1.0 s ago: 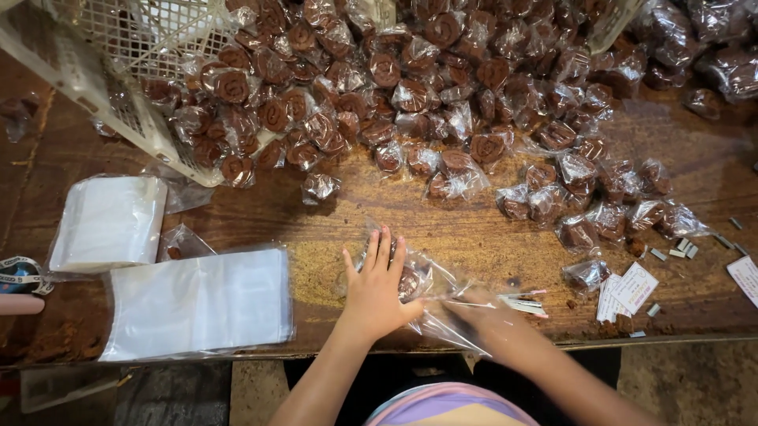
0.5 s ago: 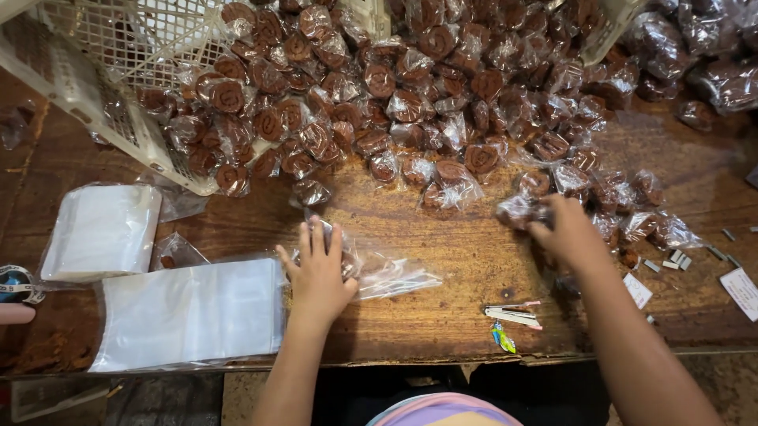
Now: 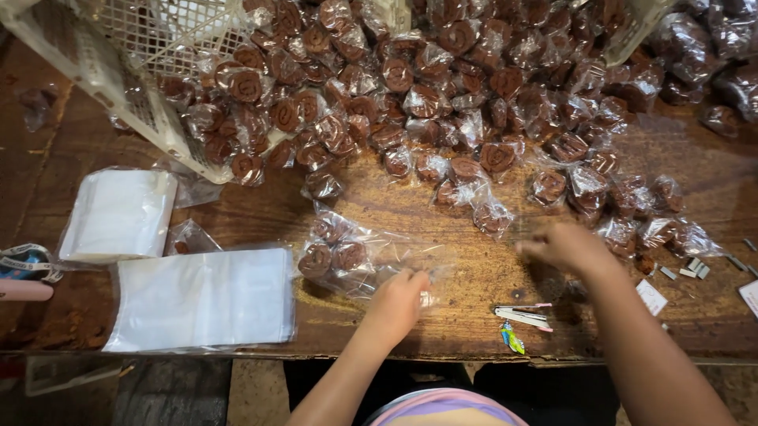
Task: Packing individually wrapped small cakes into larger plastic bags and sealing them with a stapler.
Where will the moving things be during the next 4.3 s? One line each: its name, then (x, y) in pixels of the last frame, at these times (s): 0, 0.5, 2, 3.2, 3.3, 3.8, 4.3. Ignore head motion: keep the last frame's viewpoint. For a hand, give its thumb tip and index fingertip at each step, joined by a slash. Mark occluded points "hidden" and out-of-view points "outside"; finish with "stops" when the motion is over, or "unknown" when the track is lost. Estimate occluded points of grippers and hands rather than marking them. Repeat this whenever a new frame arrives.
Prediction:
clear plastic bag of cakes: (361, 260) (362, 261) (379, 279) (374, 271) (368, 267) (354, 269) (352, 268)
wrapped chocolate roll cake: (491, 217) (465, 233) hidden hidden hidden hidden hidden
wrapped chocolate roll cake: hidden hidden hidden (490, 226) (494, 223) (462, 251) (417, 275)
left hand: (422, 293)/(422, 294) (419, 295)/(430, 271) (393, 297)/(342, 236) (391, 291)/(344, 240) (429, 306)/(417, 263) (410, 298)/(406, 280) (409, 301)/(409, 255)
right hand: (512, 247)/(523, 250) (469, 255)/(461, 220) (639, 207)/(667, 208) (473, 263)/(475, 247) (492, 233)/(494, 231) (459, 265)/(448, 237) (407, 278)/(398, 256)

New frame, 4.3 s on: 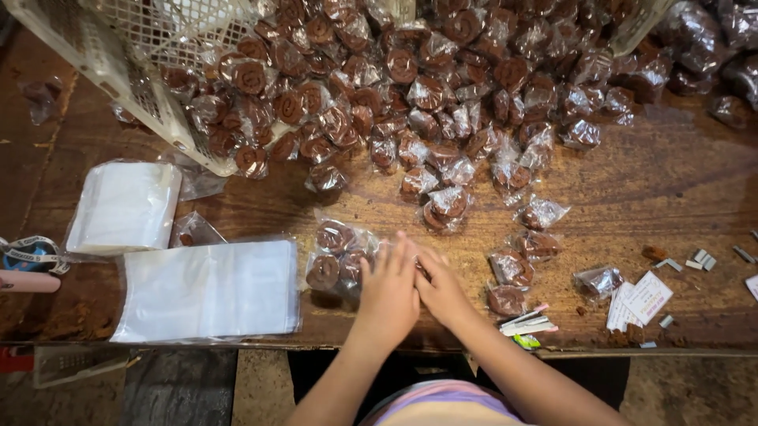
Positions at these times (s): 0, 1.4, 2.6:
clear plastic bag of cakes: (355, 260) (371, 259) (369, 260)
wrapped chocolate roll cake: (420, 267) (388, 279) (383, 282)
left hand: (412, 293)/(412, 247) (408, 294)/(399, 245) (120, 369)/(121, 375)
right hand: (410, 271)/(401, 248) (412, 293)/(391, 279) (428, 288)/(400, 275)

